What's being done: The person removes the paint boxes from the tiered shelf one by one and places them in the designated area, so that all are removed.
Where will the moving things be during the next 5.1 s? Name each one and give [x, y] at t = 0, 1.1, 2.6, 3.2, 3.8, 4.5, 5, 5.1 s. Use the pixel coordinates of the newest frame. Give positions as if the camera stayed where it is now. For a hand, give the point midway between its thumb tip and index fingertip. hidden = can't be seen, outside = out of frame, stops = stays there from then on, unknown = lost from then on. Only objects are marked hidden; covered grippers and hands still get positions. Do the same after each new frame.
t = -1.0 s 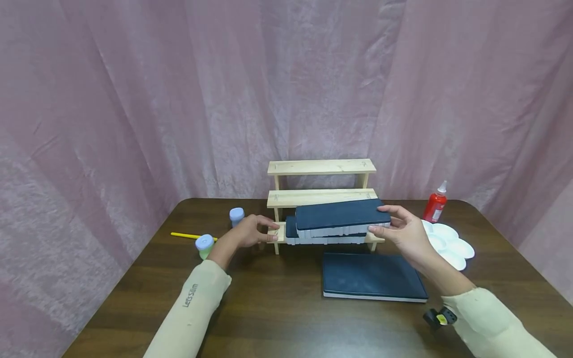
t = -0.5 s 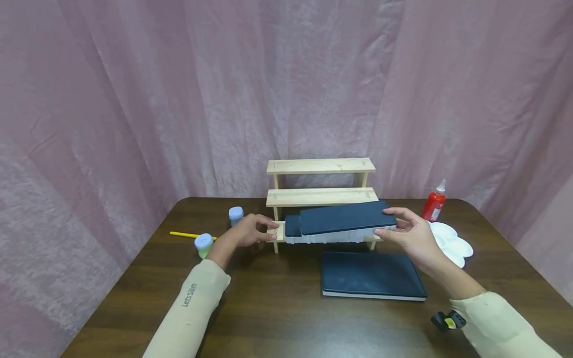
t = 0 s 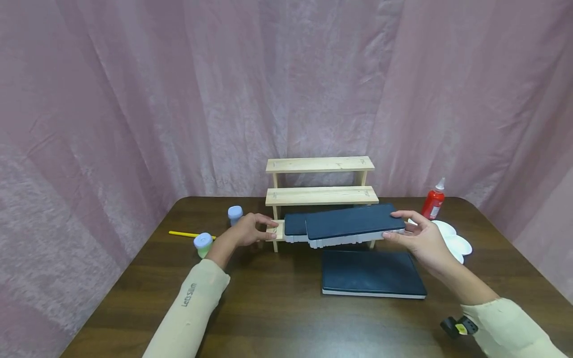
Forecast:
long paint box with dark blue lid and white base: [355, 224] [376, 233] [404, 246] [421, 251] [438, 256] [462, 265] [481, 271] [483, 272]
right hand: [385, 223] [405, 231] [437, 248] [455, 256] [476, 263] [502, 273] [525, 281] [528, 282]

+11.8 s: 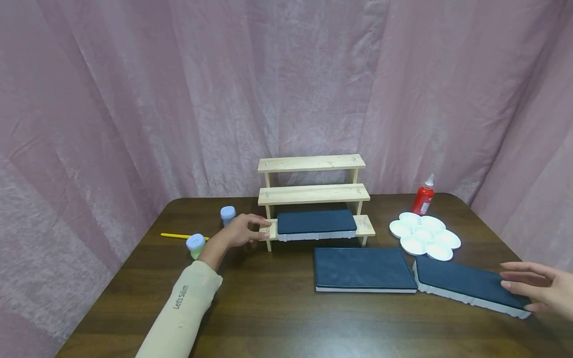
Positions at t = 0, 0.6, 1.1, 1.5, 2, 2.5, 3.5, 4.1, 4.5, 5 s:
right hand: [491, 271] [469, 257] [455, 248] [445, 244] [434, 242] [424, 240] [395, 236] [382, 232] [370, 228] [354, 226]

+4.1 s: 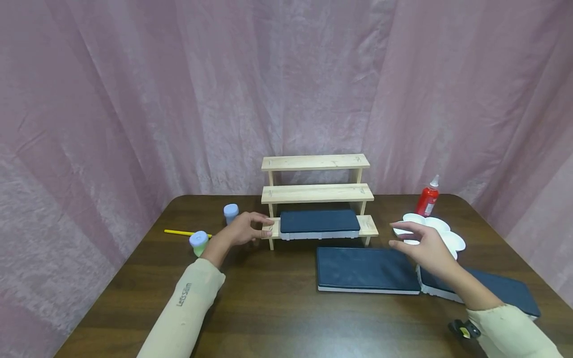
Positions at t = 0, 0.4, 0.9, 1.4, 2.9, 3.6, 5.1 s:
right hand: [386, 233] [373, 228] [358, 226] [351, 223] [337, 227] [336, 228] [335, 232]

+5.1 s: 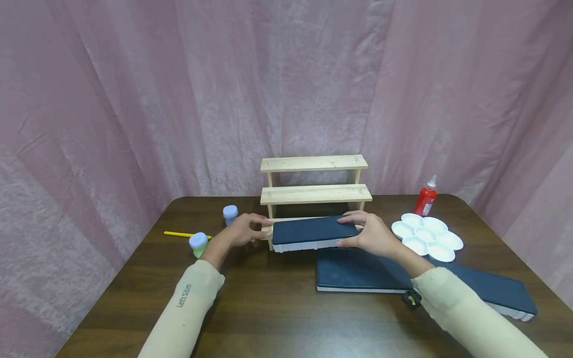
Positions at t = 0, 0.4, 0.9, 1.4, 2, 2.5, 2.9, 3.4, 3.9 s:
long paint box with dark blue lid and white base: [314, 233] [311, 238] [306, 245] [299, 252] [294, 258] [289, 262] [285, 264] [279, 265] [274, 266]
right hand: [334, 232] [331, 236] [326, 242] [319, 247] [313, 251] [309, 253] [305, 255] [301, 258] [297, 261]

